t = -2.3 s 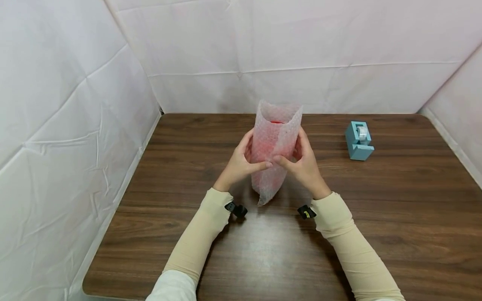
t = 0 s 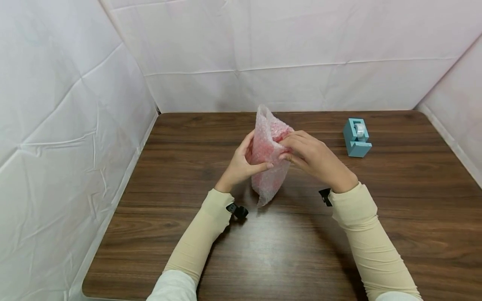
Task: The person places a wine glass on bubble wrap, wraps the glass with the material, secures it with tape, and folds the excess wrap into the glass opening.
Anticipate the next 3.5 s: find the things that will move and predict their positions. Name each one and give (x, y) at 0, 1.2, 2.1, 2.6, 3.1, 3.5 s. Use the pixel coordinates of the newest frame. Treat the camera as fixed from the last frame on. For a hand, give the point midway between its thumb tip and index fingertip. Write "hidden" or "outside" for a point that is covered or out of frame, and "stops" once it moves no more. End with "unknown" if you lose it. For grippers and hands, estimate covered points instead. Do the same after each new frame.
right hand: (281, 154) (281, 152) (289, 158) (284, 147) (285, 138) (282, 139)

